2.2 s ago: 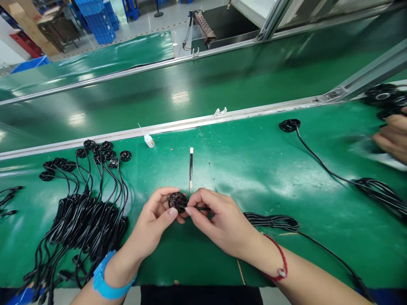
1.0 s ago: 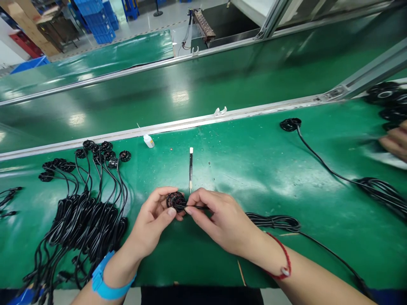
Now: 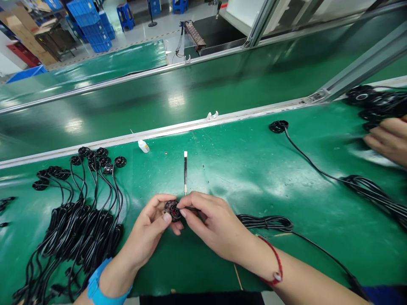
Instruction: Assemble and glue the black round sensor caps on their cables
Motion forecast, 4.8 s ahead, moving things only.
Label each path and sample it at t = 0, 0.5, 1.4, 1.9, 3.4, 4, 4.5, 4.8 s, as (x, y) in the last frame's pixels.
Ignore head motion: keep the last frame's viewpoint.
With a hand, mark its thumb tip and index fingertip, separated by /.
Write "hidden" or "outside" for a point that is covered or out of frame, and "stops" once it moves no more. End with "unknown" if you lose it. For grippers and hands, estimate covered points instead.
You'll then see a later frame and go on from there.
left hand: (173, 212)/(176, 200) (167, 212)/(173, 202) (170, 209)/(173, 196) (171, 212)/(169, 196) (176, 211)/(174, 195) (177, 215)/(178, 196) (175, 218)/(172, 202) (176, 222)/(170, 205)
right hand: (184, 209)/(178, 214) (182, 211)/(171, 212) (185, 209)/(170, 209) (183, 206)/(179, 211) (188, 205)/(185, 210) (184, 207)/(182, 212) (186, 210)/(184, 217) (185, 213)/(184, 220)

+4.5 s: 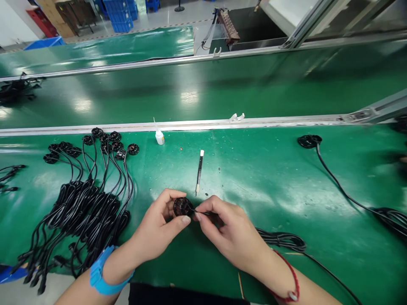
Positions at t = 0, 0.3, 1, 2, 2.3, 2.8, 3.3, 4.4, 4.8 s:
left hand: (188, 217)/(185, 200) (189, 221)/(184, 202) (193, 219)/(186, 199) (184, 213)/(189, 192) (183, 211)/(188, 189) (185, 214)/(188, 193) stops

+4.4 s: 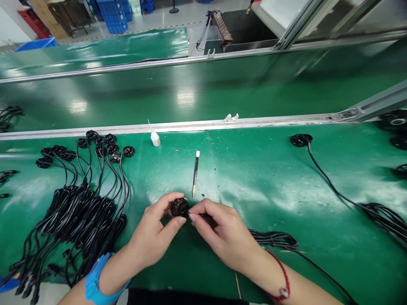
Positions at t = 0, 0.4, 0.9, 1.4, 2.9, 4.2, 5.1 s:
black round sensor cap with cable: (179, 208) (179, 206) (175, 212) (177, 210) (170, 208) (174, 200) (175, 201)
small white glue bottle: (155, 139) (155, 139) (155, 139) (155, 139) (155, 139) (160, 146) (245, 186)
left hand: (182, 216)/(183, 197) (180, 215)/(184, 197) (178, 215)/(180, 206) (178, 216)/(180, 201) (176, 205)/(172, 196) (178, 203)/(181, 196) (180, 201)/(179, 192)
right hand: (193, 212)/(191, 222) (191, 210)/(194, 217) (184, 220)/(188, 221) (189, 216)/(193, 232) (184, 231)/(179, 231) (151, 148)/(155, 145) (246, 186)/(237, 181)

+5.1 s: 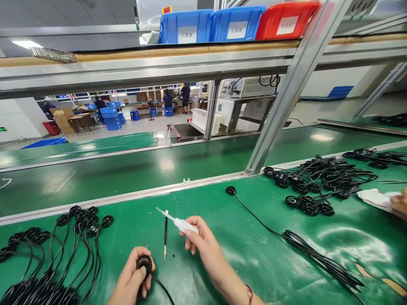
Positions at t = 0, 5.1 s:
black round sensor cap with cable: (144, 264) (150, 280)
left hand: (148, 261)/(149, 254) (151, 285)/(158, 274)

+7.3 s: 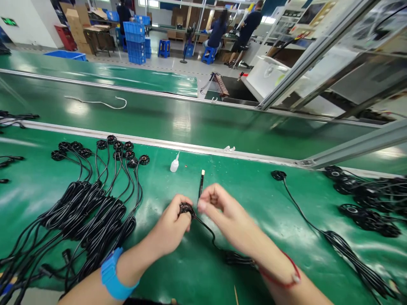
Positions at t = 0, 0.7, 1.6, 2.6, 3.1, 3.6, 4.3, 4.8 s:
black round sensor cap with cable: (186, 210) (193, 224) (194, 221) (188, 214) (192, 221) (190, 216) (189, 217) (192, 224)
black stick tool with pale tips: (200, 188) (200, 188) (200, 188) (200, 188) (210, 195) (224, 199) (231, 237) (234, 232)
left hand: (188, 213)/(191, 207) (193, 229)/(198, 224) (199, 229)/(198, 219) (199, 222)/(192, 201) (200, 230)/(199, 216) (197, 225)/(195, 212) (195, 224)/(194, 214) (198, 231)/(198, 222)
right hand: (198, 198)/(200, 200) (202, 226)/(207, 233) (203, 224)/(206, 231) (209, 210)/(207, 211) (207, 202)/(202, 201) (223, 198)/(223, 197) (214, 230)/(211, 227) (219, 232)/(215, 229)

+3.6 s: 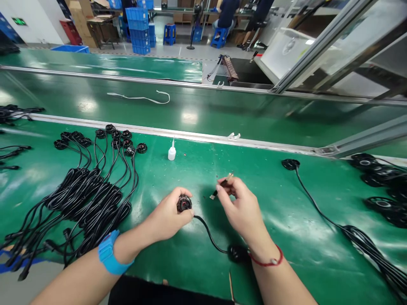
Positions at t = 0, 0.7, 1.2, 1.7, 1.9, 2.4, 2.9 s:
black round sensor cap with cable: (184, 203) (183, 204) (186, 210) (186, 211) (188, 213) (183, 207) (184, 203)
black stick tool with pale tips: (221, 186) (221, 222) (224, 217) (224, 224) (210, 241) (203, 177) (192, 155)
left hand: (191, 212)/(190, 200) (189, 211)/(189, 201) (192, 217)/(192, 209) (192, 220)/(193, 209) (190, 226)/(193, 212) (192, 216)/(192, 204) (191, 213)/(190, 198)
right hand: (220, 185)/(220, 184) (206, 216)/(201, 212) (211, 217)/(204, 214) (213, 227)/(204, 224) (202, 233)/(189, 233) (217, 208)/(205, 183) (197, 213)/(199, 223)

